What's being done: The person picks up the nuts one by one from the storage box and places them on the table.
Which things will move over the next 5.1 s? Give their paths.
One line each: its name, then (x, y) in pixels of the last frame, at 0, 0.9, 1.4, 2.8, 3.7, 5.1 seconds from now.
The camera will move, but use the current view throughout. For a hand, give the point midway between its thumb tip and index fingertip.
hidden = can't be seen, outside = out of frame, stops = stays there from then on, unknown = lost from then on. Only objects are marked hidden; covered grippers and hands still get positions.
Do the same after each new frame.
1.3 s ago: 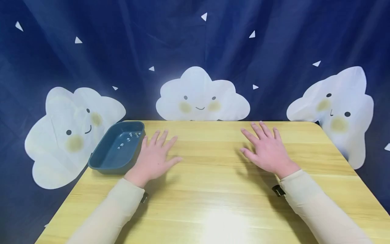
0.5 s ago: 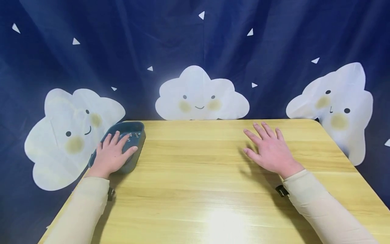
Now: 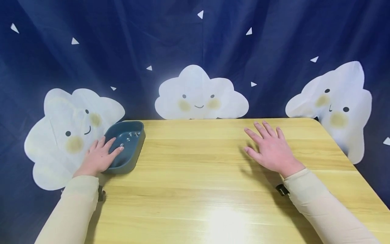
blue plastic storage box: (122, 146) (136, 147) (148, 149) (200, 157) (216, 156) (217, 159)
left hand: (115, 143) (130, 147) (142, 149) (191, 162) (208, 166) (206, 175)
right hand: (245, 139) (245, 139) (245, 138) (241, 144) (236, 143) (204, 137)

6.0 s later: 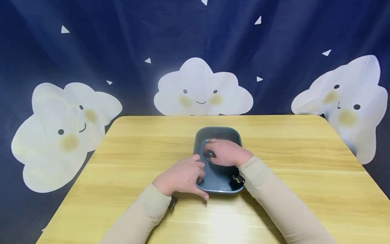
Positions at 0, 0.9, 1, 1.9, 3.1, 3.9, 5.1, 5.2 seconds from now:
small silver nut: (208, 159) (215, 162) (216, 162) (218, 163) (228, 144) (242, 141) (248, 145) (247, 146)
right hand: (207, 156) (213, 165) (213, 165) (219, 166) (230, 147) (244, 141) (250, 146) (250, 146)

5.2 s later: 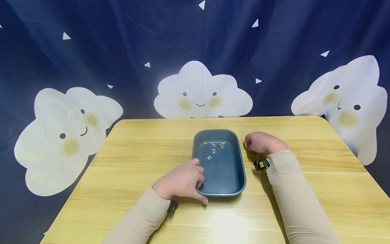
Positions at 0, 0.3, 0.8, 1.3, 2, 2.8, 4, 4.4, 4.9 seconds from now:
small silver nut: (209, 157) (209, 157) (209, 157) (209, 157) (209, 157) hidden hidden (211, 162) (214, 166)
right hand: (249, 148) (248, 149) (247, 148) (245, 142) (225, 144) (203, 153) (209, 166) (212, 168) (218, 169)

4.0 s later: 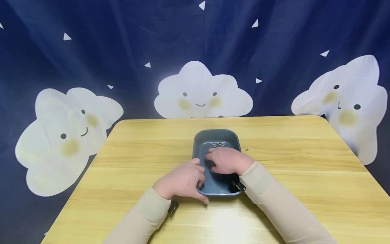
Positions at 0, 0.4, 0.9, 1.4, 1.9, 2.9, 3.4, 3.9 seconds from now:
small silver nut: hidden (211, 162) (215, 166) (215, 166) (214, 166) (229, 145) (240, 136) (247, 145)
right hand: (209, 166) (213, 168) (219, 169) (220, 170) (218, 169) (232, 146) (242, 136) (248, 144)

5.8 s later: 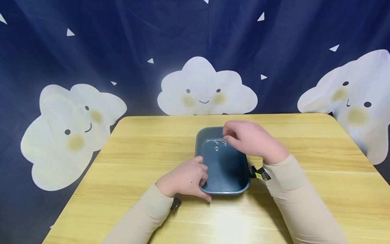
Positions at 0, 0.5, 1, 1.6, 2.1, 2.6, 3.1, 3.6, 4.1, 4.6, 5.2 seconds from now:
small silver nut: (216, 148) hidden hidden (215, 155) (219, 160) (218, 159) (222, 153) (241, 139) (255, 136) (256, 144) (255, 145)
right hand: (225, 137) (209, 145) (210, 152) (217, 158) (225, 161) (223, 162) (228, 154) (245, 140) (257, 136) (262, 148) (258, 147)

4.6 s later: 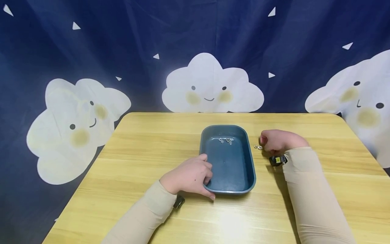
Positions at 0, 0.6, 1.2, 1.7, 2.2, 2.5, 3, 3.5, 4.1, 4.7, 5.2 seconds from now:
small silver nut: (230, 143) (230, 143) (230, 143) hidden hidden hidden hidden (224, 154) (225, 156) (223, 155) (233, 148)
right hand: (268, 148) (263, 147) (248, 135) (221, 140) (221, 145) (221, 149) (224, 153) (227, 158) (229, 161) (227, 160) (236, 151)

